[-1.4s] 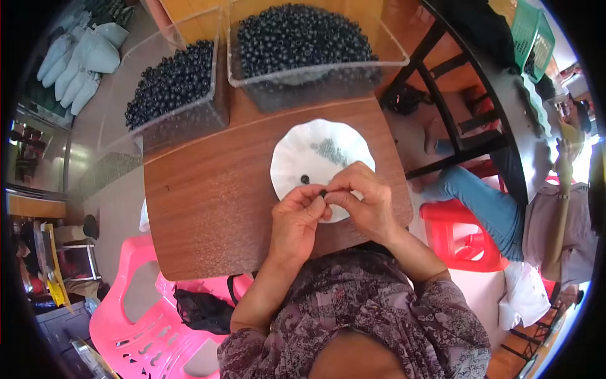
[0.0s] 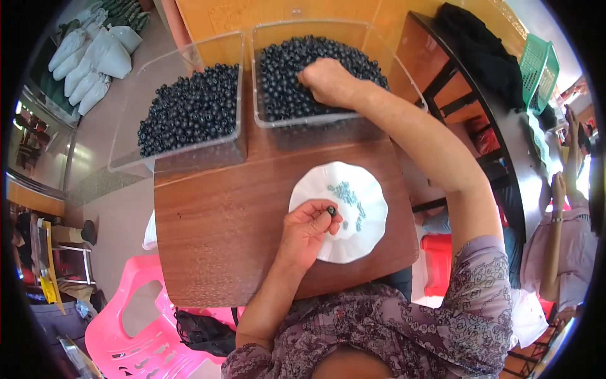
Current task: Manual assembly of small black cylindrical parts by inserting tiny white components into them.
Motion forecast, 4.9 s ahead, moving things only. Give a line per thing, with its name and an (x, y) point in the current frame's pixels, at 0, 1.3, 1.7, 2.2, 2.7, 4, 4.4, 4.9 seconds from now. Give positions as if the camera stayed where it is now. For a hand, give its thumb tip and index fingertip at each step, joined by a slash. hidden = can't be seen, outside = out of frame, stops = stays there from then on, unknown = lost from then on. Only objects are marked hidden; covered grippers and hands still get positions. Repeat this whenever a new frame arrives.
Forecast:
black cylindrical shell: (331, 210) (346, 234) (347, 239) (350, 242) (348, 239) (338, 239) (225, 178) hidden
left hand: (327, 214)/(333, 205) (343, 238)/(345, 227) (347, 244)/(346, 232) (348, 245)/(348, 234) (345, 241)/(346, 233) (342, 236)/(343, 231) (233, 179)/(224, 165) (299, 199)/(297, 186)
right hand: (314, 85)/(311, 85) (361, 237)/(358, 227) (359, 243)/(357, 235) (358, 244)/(356, 237) (355, 243)/(353, 232) (345, 241)/(346, 232) (340, 226)/(335, 214) (331, 223)/(328, 215)

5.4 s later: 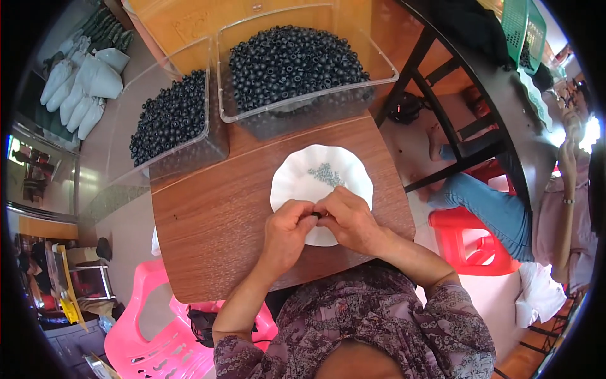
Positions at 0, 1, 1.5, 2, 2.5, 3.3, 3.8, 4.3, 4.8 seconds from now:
black cylindrical shell: (316, 216) (292, 193) (286, 194) (283, 194) (296, 204) (305, 221) (283, 221) (287, 224) (301, 227)
small black plunger: hidden (313, 211) (313, 211) (313, 211) (313, 211) hidden hidden (320, 214) (325, 225)
tiny pale spring: hidden hidden hidden hidden (312, 200) (313, 220) (286, 218) (290, 221) (304, 223)
left hand: (313, 220)/(315, 209) (292, 195)/(293, 186) (286, 196)/(288, 186) (282, 196)/(284, 185) (294, 203)/(300, 194) (301, 220)/(307, 211) (279, 222)/(287, 211) (284, 223)/(290, 213) (297, 226)/(304, 216)
right hand: (322, 219)/(321, 211) (327, 193)/(321, 187) (333, 184)/(326, 176) (315, 201)/(315, 198) (320, 204)/(317, 197) (324, 222)/(314, 213) (331, 213)/(320, 210) (325, 221)/(327, 213) (324, 233)/(328, 219)

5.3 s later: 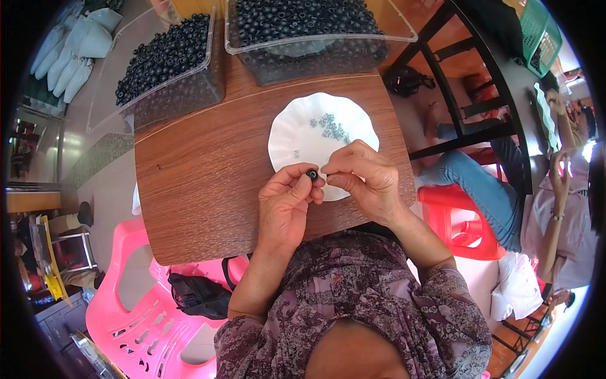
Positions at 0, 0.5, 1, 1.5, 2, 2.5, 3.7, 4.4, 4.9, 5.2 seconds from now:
black cylindrical shell: (312, 174) (315, 174) (321, 173) (324, 172) (325, 171) (331, 172) hidden hidden hidden hidden
black cylindrical shell: hidden hidden hidden hidden hidden hidden hidden (307, 44) (302, 125) (302, 142)
left hand: (305, 176)/(313, 167) (310, 175)/(315, 165) (317, 175)/(319, 165) (322, 176)/(321, 166) (318, 173)/(324, 167) (320, 175)/(325, 168) (158, 56)/(140, 28) (276, 86)/(271, 68) (297, 126)/(294, 117) (295, 141)/(297, 130)
right hand: (328, 181)/(327, 170) (332, 174)/(332, 164) (333, 175)/(333, 164) (334, 177)/(333, 165) (332, 179)/(331, 162) (335, 178)/(338, 163) (326, 18)/(312, 10) (318, 48)/(306, 38) (314, 134)/(308, 117) (314, 149)/(304, 133)

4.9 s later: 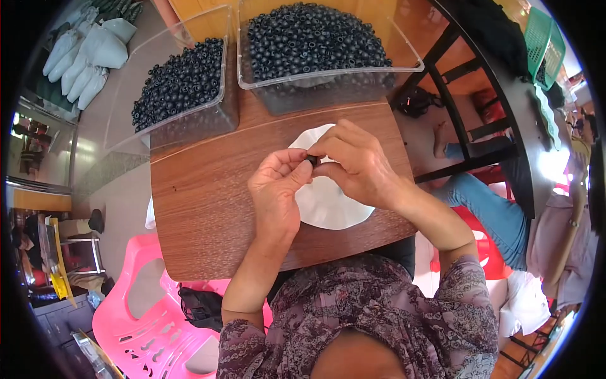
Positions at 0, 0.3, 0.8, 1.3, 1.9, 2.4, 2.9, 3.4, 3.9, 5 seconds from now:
black cylindrical shell: (312, 160) (311, 176) (282, 185) (296, 196) (323, 196) (324, 184) (324, 171) (324, 169) (324, 168) (324, 183)
left hand: (307, 161)/(304, 151) (304, 175)/(307, 163) (279, 189)/(283, 181) (291, 198)/(296, 188) (321, 201)/(324, 190) (321, 190)/(327, 182) (318, 171)/(326, 168) (318, 170)/(325, 165) (318, 169)/(326, 164) (317, 184)/(324, 177)
right hand: (323, 169)/(316, 153) (322, 182)/(313, 169) (320, 181)/(310, 175) (324, 185)/(321, 179) (338, 202)/(336, 198) (336, 205)/(329, 189) (346, 62)/(342, 55) (322, 46)/(320, 45) (319, 44)/(319, 42) (336, 174)/(332, 168)

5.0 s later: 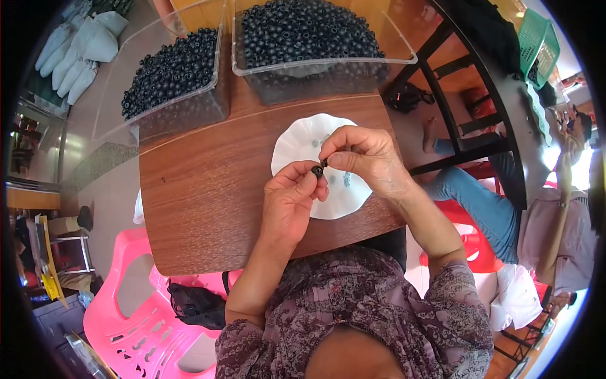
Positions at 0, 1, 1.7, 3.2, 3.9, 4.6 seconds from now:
black cylindrical shell: (317, 171) (322, 185) (323, 184) (321, 184) hidden hidden
small black plunger: (325, 163) (325, 182) hidden hidden hidden hidden
left hand: (311, 172)/(317, 166) (323, 189)/(321, 177) (318, 186)/(320, 178) (322, 188)/(321, 179) (160, 62)/(139, 39) (287, 114)/(282, 93)
right hand: (330, 162)/(326, 156) (332, 181)/(327, 177) (332, 191)/(329, 175) (335, 196)/(334, 179) (332, 41)/(327, 35) (311, 54)/(308, 54)

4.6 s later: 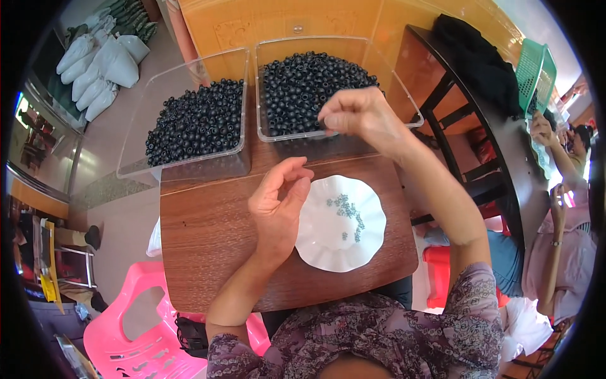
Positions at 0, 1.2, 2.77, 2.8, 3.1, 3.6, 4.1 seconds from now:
black cylindrical shell: (323, 124) (331, 219) (302, 209) (302, 209) (301, 206) (313, 213) (331, 225)
left hand: (308, 180)/(304, 160) (322, 215)/(331, 213) (294, 208)/(301, 204) (294, 208)/(301, 204) (293, 206)/(301, 202) (305, 212)/(310, 207) (324, 225)/(329, 217)
right hand: (331, 123)/(327, 122) (339, 224)/(333, 214) (361, 217)/(355, 211) (360, 218)/(355, 212) (355, 229)/(348, 223) (353, 230)/(355, 224) (343, 232)/(346, 224)

